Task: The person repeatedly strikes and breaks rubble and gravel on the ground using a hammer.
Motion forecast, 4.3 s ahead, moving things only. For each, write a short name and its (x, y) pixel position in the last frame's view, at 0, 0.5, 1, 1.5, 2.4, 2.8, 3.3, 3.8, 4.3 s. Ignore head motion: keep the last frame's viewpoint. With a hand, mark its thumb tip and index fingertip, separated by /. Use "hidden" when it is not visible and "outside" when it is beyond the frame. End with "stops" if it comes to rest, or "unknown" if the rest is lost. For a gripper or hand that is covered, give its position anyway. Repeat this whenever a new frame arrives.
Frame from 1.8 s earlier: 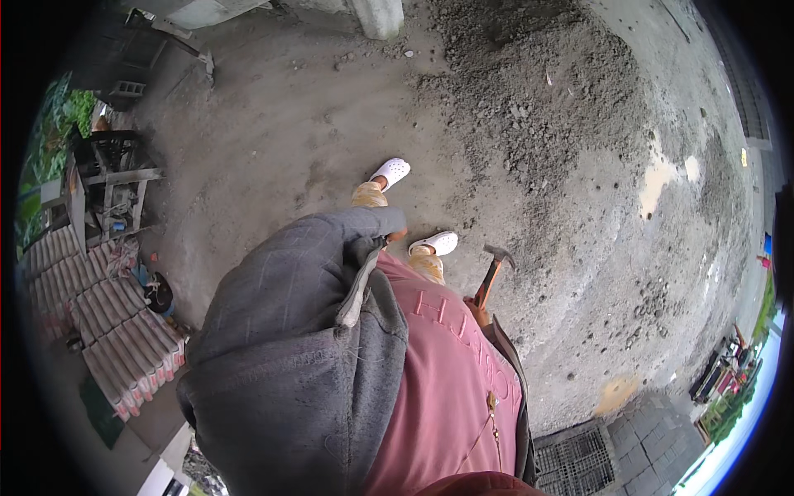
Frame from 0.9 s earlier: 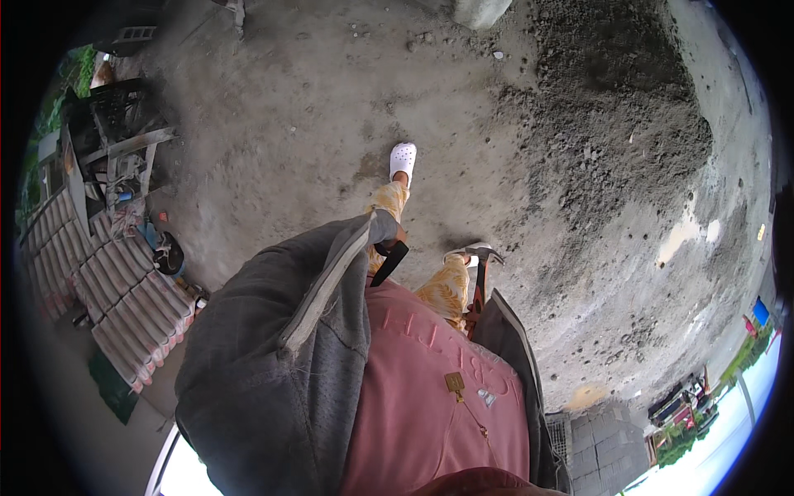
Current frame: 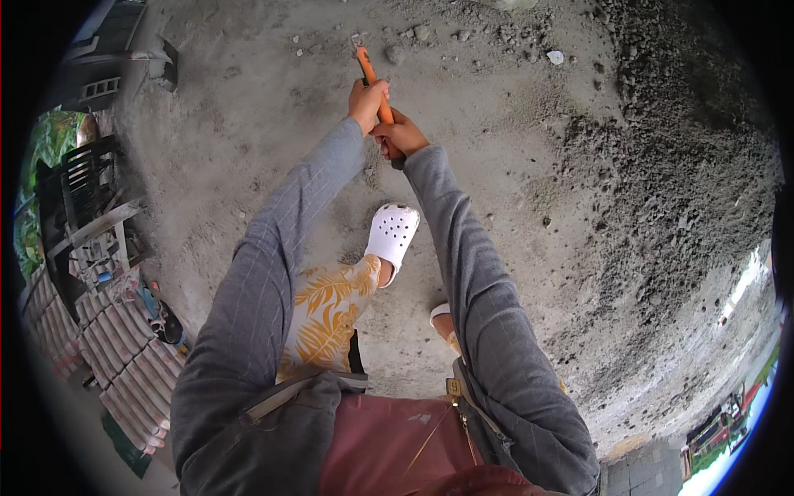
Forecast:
orange and black claw hammer: (372, 82) (467, 82) (473, 92) (486, 40) (446, 91) (468, 107) (473, 97) (474, 85) (486, 134)
left hand: (385, 80)/(380, 84) (487, 107)/(477, 91) (478, 117)/(467, 101) (486, 78)/(505, 79) (454, 129)/(456, 128) (475, 144)/(476, 145) (479, 146)/(480, 142) (475, 137)/(478, 136) (476, 185)/(479, 182)
right hand: (371, 129)/(370, 114) (464, 130)/(465, 117) (445, 135)/(453, 125) (467, 104)/(492, 94) (434, 155)/(452, 142) (452, 166)/(473, 151) (454, 163)/(476, 151) (451, 153)/(478, 135) (447, 187)/(473, 172)

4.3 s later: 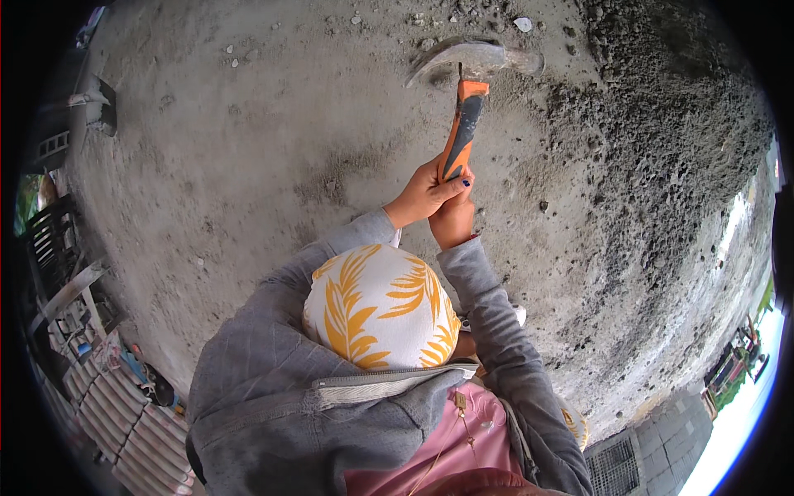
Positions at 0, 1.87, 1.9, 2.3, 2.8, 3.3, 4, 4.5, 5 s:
orange and black claw hammer: (466, 118) (425, 86) (432, 93) (405, 118) (408, 116) (401, 120) (459, 116) (472, 104) (555, 54)
left hand: (465, 179)/(467, 176) (437, 141)/(437, 149) (438, 140)/(438, 151) (415, 143)/(420, 161) (418, 140)/(425, 161) (413, 144)/(423, 166) (457, 173)/(456, 176) (469, 171)/(472, 173) (536, 123)/(535, 112)
right hand: (429, 188)/(458, 165) (410, 174)/(434, 159) (412, 173)/(434, 159) (402, 182)/(415, 169) (405, 178)/(417, 166) (400, 185)/(414, 171) (425, 196)/(454, 177) (435, 182)/(465, 163) (485, 130)/(526, 112)

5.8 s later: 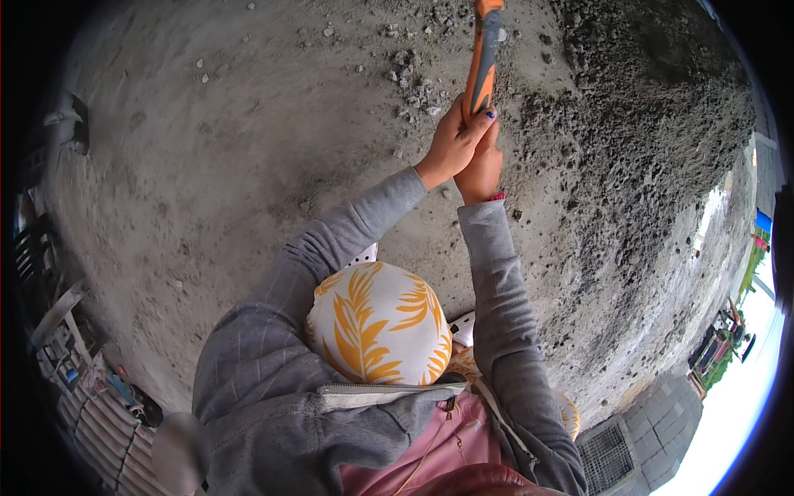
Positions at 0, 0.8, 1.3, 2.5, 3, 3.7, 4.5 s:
orange and black claw hammer: (485, 50) (418, 103) (509, 23) (523, 240) (622, 224) (666, 317) (541, 228)
left hand: (490, 113)/(486, 106) (437, 138)/(439, 145) (513, 60)/(513, 63) (453, 261)/(446, 277) (482, 233)/(466, 243) (427, 238)/(420, 218) (523, 332)/(536, 304)
right hand: (455, 131)/(482, 118) (427, 176)/(443, 159) (474, 92)/(503, 79) (522, 299)/(532, 286) (583, 265)/(599, 258) (628, 294)/(640, 294) (533, 294)/(531, 281)

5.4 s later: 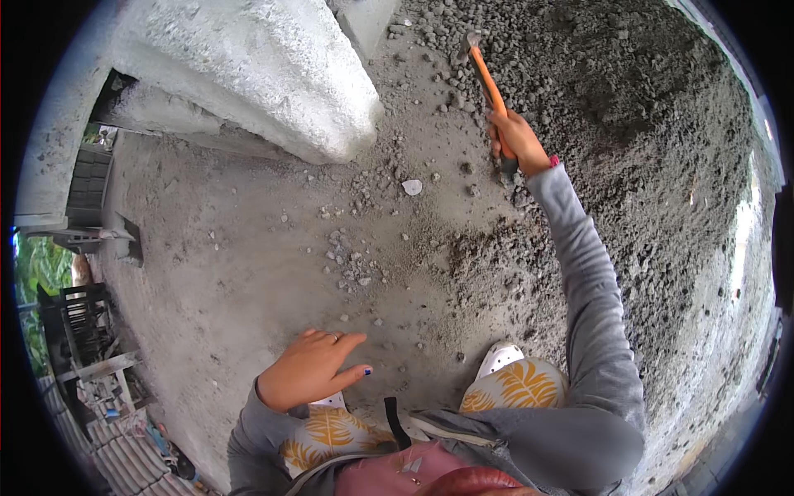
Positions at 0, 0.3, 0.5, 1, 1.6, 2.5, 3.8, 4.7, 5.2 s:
orange and black claw hammer: (491, 91) (454, 80) (476, 143) (616, 20) (569, 100) (513, 155) (470, 102) (455, 171) (445, 195)
left hand: (367, 376)/(362, 345) (356, 383)/(352, 359) (356, 373)/(353, 349) (350, 382)/(347, 361) (346, 392)/(346, 372) (342, 400)/(341, 378) (387, 377)/(377, 360) (471, 291)/(463, 278) (479, 295)/(475, 293)
right hand: (489, 113)/(489, 121) (447, 98)/(450, 104) (485, 177)/(489, 182) (602, 25)/(606, 36) (569, 141)/(567, 121) (530, 207)/(529, 166) (477, 170)/(483, 126) (482, 213)/(471, 179) (474, 244)/(460, 212)

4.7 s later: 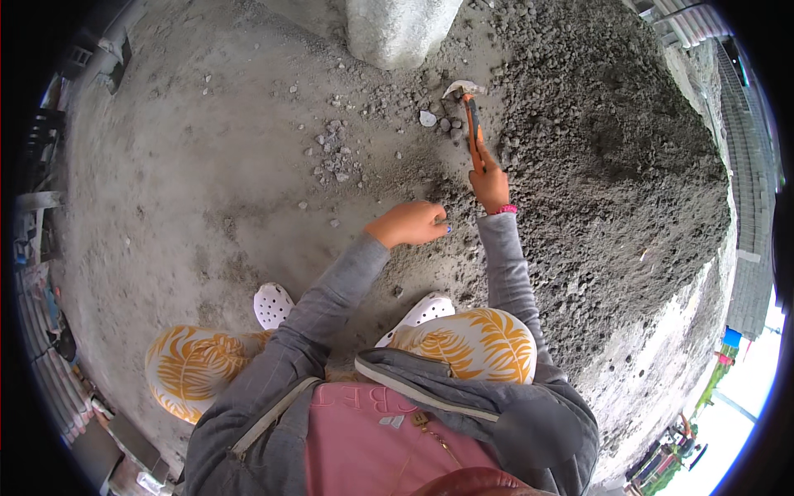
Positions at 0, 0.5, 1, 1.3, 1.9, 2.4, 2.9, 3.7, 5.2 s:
orange and black claw hammer: (474, 128) (454, 142) (496, 140) (465, 142) (460, 154) (459, 173) (493, 180) (461, 209) (515, 146)
left hand: (443, 228)/(438, 216) (442, 241)/(436, 239) (449, 228)/(441, 231) (446, 234)/(435, 239) (440, 227)/(428, 230) (472, 226)/(464, 226) (481, 242)/(475, 220) (475, 261)/(459, 256) (503, 240)/(484, 209)
right hand: (477, 173)/(482, 141) (456, 195)/(459, 162) (472, 193)/(494, 166) (464, 203)/(473, 167) (460, 213)/(465, 177) (451, 219)/(461, 193) (472, 226)/(496, 207) (458, 246)/(471, 222) (481, 212)/(500, 183)

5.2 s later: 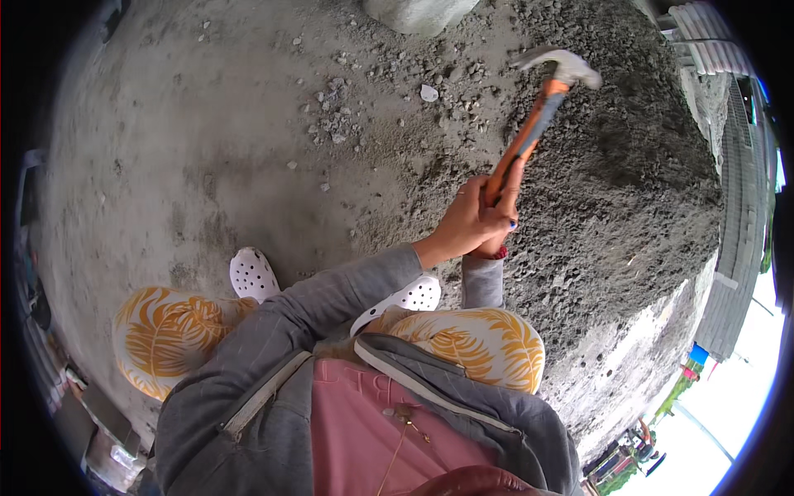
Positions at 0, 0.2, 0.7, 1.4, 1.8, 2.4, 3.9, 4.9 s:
orange and black claw hammer: (531, 130) (492, 149) (554, 150) (573, 95) (457, 118) (456, 126) (480, 77) (620, 50)
left hand: (506, 223)/(489, 188) (486, 226)/(473, 204) (509, 230)/(499, 194) (506, 192)/(503, 133) (459, 215)/(446, 175) (453, 223)/(445, 181) (465, 194)/(457, 181) (458, 203)/(454, 189)
right hand: (486, 190)/(508, 164) (480, 201)/(501, 183) (508, 193)/(534, 170) (504, 134)/(552, 120) (447, 173)/(467, 139) (447, 178)/(462, 148) (470, 143)/(489, 104) (571, 79)/(612, 69)

